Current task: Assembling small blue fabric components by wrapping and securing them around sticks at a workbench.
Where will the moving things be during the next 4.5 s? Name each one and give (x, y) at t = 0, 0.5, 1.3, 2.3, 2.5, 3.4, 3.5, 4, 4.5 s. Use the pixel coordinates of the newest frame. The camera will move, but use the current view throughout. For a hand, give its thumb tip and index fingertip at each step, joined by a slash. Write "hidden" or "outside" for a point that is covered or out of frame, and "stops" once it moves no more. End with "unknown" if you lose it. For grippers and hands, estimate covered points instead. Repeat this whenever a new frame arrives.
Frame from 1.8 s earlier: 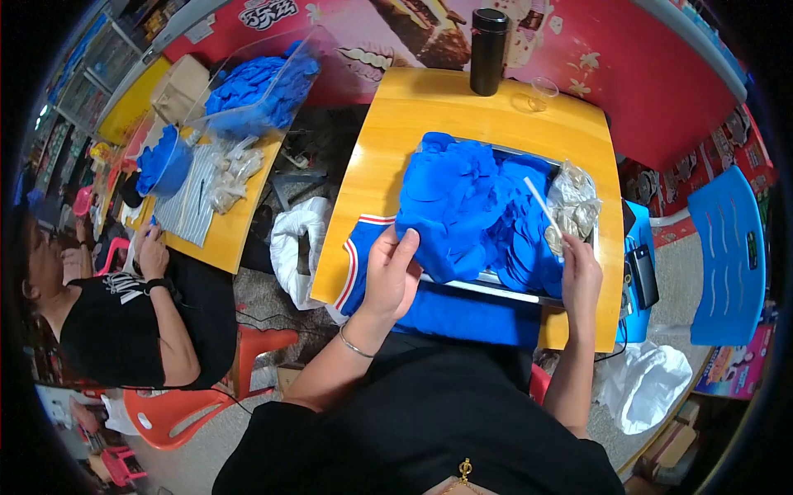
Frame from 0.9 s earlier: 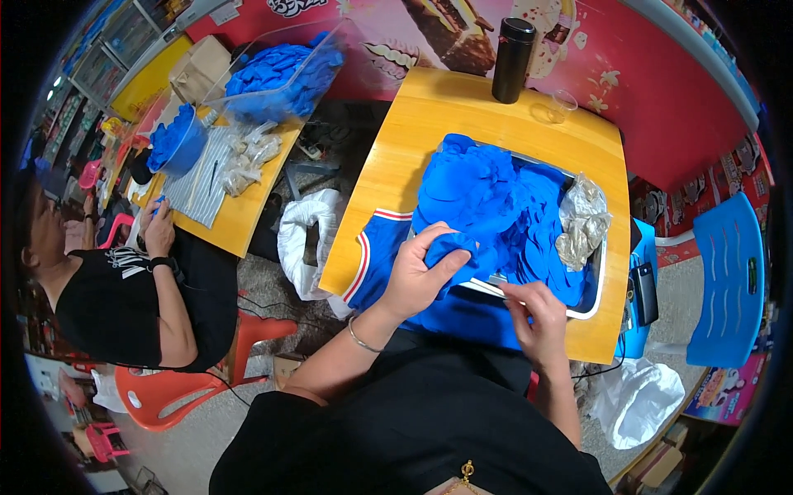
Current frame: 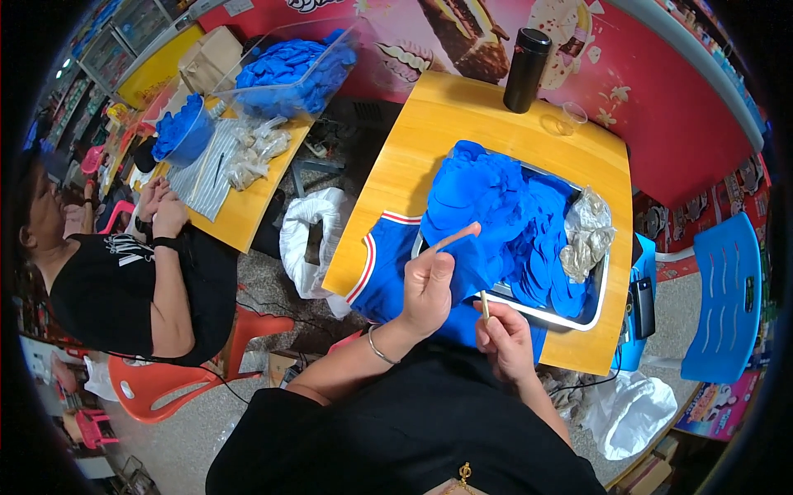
blue fabric piece: (466, 266) (461, 276) (449, 279) (461, 284) (459, 288) (469, 295) (464, 291) (477, 296) (475, 292)
thin white stick: (484, 304) (485, 302) (488, 287) (489, 302) (486, 307) (487, 318) (484, 308) (497, 302) (497, 297)
left hand: (446, 250)/(472, 226) (466, 258)/(477, 237) (478, 242)/(490, 248) (476, 272)/(485, 257) (487, 274)/(491, 269) (501, 302)/(507, 288) (492, 288)/(500, 271) (481, 264)/(497, 253) (476, 278)/(494, 253)
right hand: (490, 318)/(476, 305) (495, 312)/(490, 297) (505, 300)/(501, 282) (500, 313)/(494, 298) (498, 315)/(490, 302) (485, 327)/(478, 322) (485, 319)/(479, 315) (498, 306)/(495, 299) (498, 303)/(499, 297)

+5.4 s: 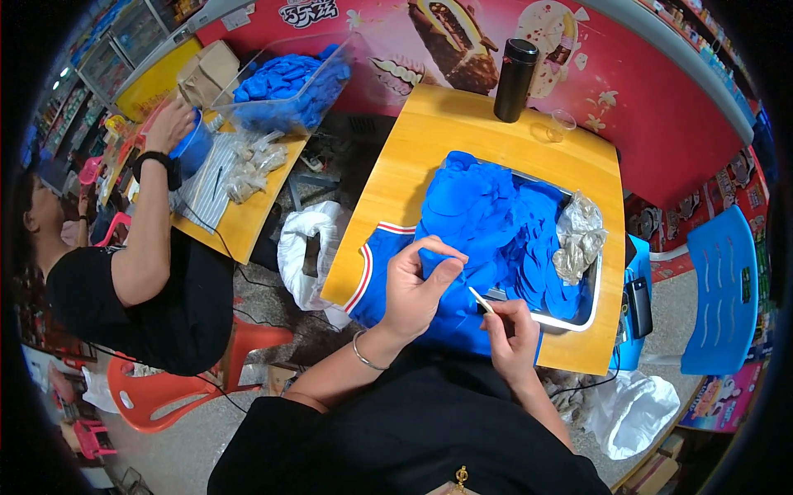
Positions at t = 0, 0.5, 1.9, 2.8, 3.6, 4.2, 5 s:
blue fabric piece: (451, 285) (456, 295) (451, 295) (451, 299) (456, 317) stops
thin white stick: (482, 301) (475, 316) (473, 305) (479, 304) (475, 307) (468, 315) (479, 323)
left hand: (463, 258)/(466, 254) (441, 257)/(469, 249) (442, 273)/(470, 263) (469, 282)/(472, 266) (466, 297)/(478, 279) (474, 294)/(487, 277) (473, 295)/(484, 275)
right hand: (491, 310)/(493, 306) (481, 321)/(474, 318) (476, 315)/(476, 311) (484, 312)/(484, 307) (481, 315)/(478, 307) (475, 330)/(464, 331) (478, 323)/(478, 316)

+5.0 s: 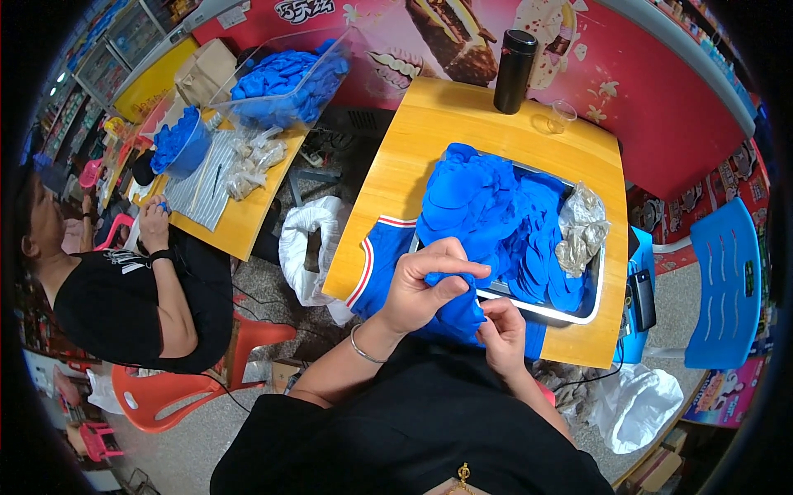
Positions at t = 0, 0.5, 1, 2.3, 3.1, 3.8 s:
blue fabric piece: (460, 309) (463, 312) (472, 311) (469, 295) (466, 313) (483, 296)
left hand: (475, 288)/(486, 268) (465, 280)/(481, 275) (469, 275)/(484, 265) (469, 269)/(479, 258) (489, 299)/(497, 292) (477, 292)/(483, 270)
right hand: (480, 317)/(481, 309) (481, 319)/(473, 317) (472, 320)/(475, 310) (491, 305)/(495, 295) (493, 315)/(490, 305) (493, 309)/(498, 296)

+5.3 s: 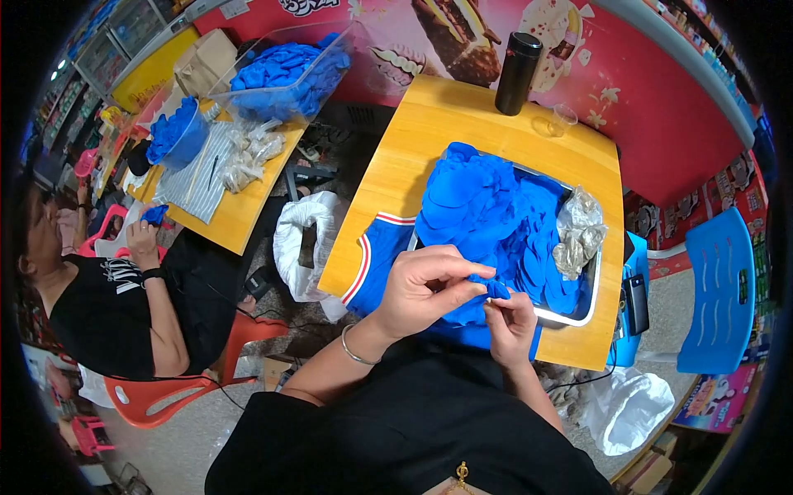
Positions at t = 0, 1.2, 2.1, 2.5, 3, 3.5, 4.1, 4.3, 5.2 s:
blue fabric piece: (481, 298) (472, 327) (510, 292) (500, 286) (497, 285) (499, 293) (500, 301) (504, 299) (491, 296)
left hand: (482, 286)/(491, 269) (483, 275)/(494, 274) (495, 297)/(497, 276) (486, 276)/(494, 260) (488, 270)/(499, 251) (487, 283)/(504, 268) (492, 298)/(507, 282) (492, 300)/(505, 284) (487, 289)/(494, 275)
right hand: (486, 306)/(493, 298) (476, 319)/(465, 312) (490, 317)/(493, 311) (491, 315)/(489, 307) (489, 312)/(488, 309) (493, 314)/(489, 316) (489, 316)/(489, 314) stops

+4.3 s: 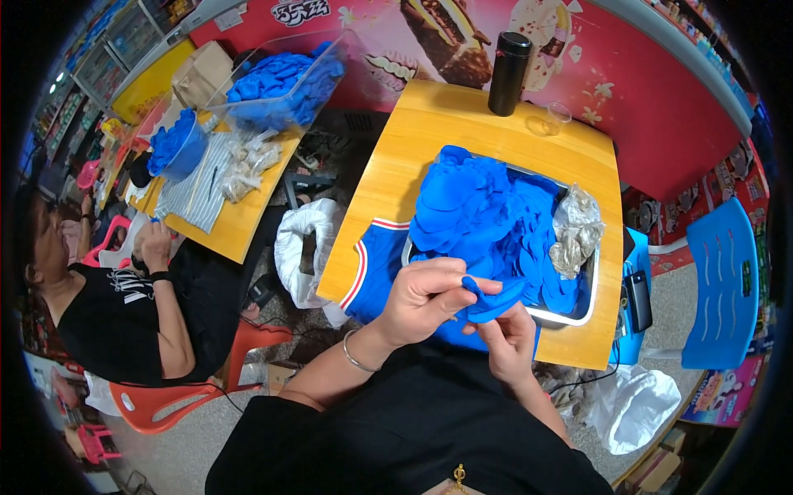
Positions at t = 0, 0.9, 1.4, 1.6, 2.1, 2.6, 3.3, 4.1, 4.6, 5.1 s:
blue fabric piece: (493, 301) (480, 296) (452, 292) (470, 304) (508, 226) (532, 237) (536, 238) (514, 258) stops
thin white stick: hidden hidden (518, 248) (542, 261) (562, 297) stops
clear plastic bag of beige pieces: (580, 217) (580, 217) (580, 217) (580, 217) (580, 217) (580, 217) (580, 217) (581, 216) (566, 204) (586, 211)
left hand: (480, 302)/(494, 286) (477, 291)/(483, 277) (428, 258)/(442, 262) (471, 252)/(478, 259) (536, 196)/(535, 203) (541, 202)/(533, 208) (550, 206)/(541, 204) (502, 244)/(502, 233) (491, 265)/(501, 253) (510, 274)/(524, 251)
right hand: (481, 315)/(482, 313) (480, 317)/(482, 315) (538, 277)/(538, 265) (554, 272)/(557, 255) (294, 448)/(296, 432) (324, 465)/(326, 441) (340, 460)/(335, 440) (574, 237)/(577, 225) (579, 230)/(580, 223) (617, 216)/(612, 206)

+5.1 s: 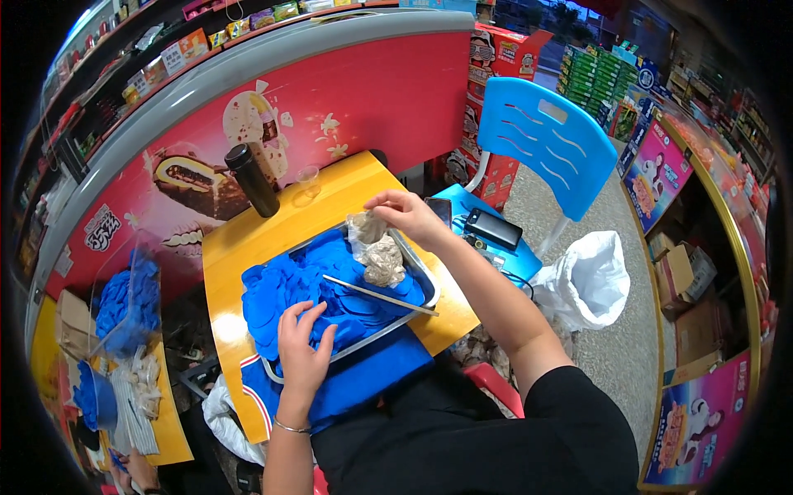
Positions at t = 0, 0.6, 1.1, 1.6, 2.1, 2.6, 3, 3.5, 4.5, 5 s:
clear plastic bag of beige pieces: (367, 229) (353, 350) (359, 360) (341, 359) (332, 346) (355, 334) (353, 345) (348, 338) (355, 304) (367, 326)
left hand: (337, 327)/(328, 304) (347, 353)/(347, 340) (340, 373)/(334, 363) (335, 355)/(340, 355) (319, 345)/(315, 333) (329, 345)/(327, 336) (320, 345)/(327, 343) (317, 345)/(321, 340) (307, 340)/(320, 315) (335, 335)/(341, 326)
right hand: (377, 212)/(370, 209) (358, 343)/(342, 325) (357, 349)/(350, 336) (333, 345)/(324, 326) (334, 321)/(328, 325) (325, 308)/(326, 312) (339, 327)/(330, 317) (352, 307)/(334, 316) (318, 303)/(324, 295) (336, 305)/(344, 294)

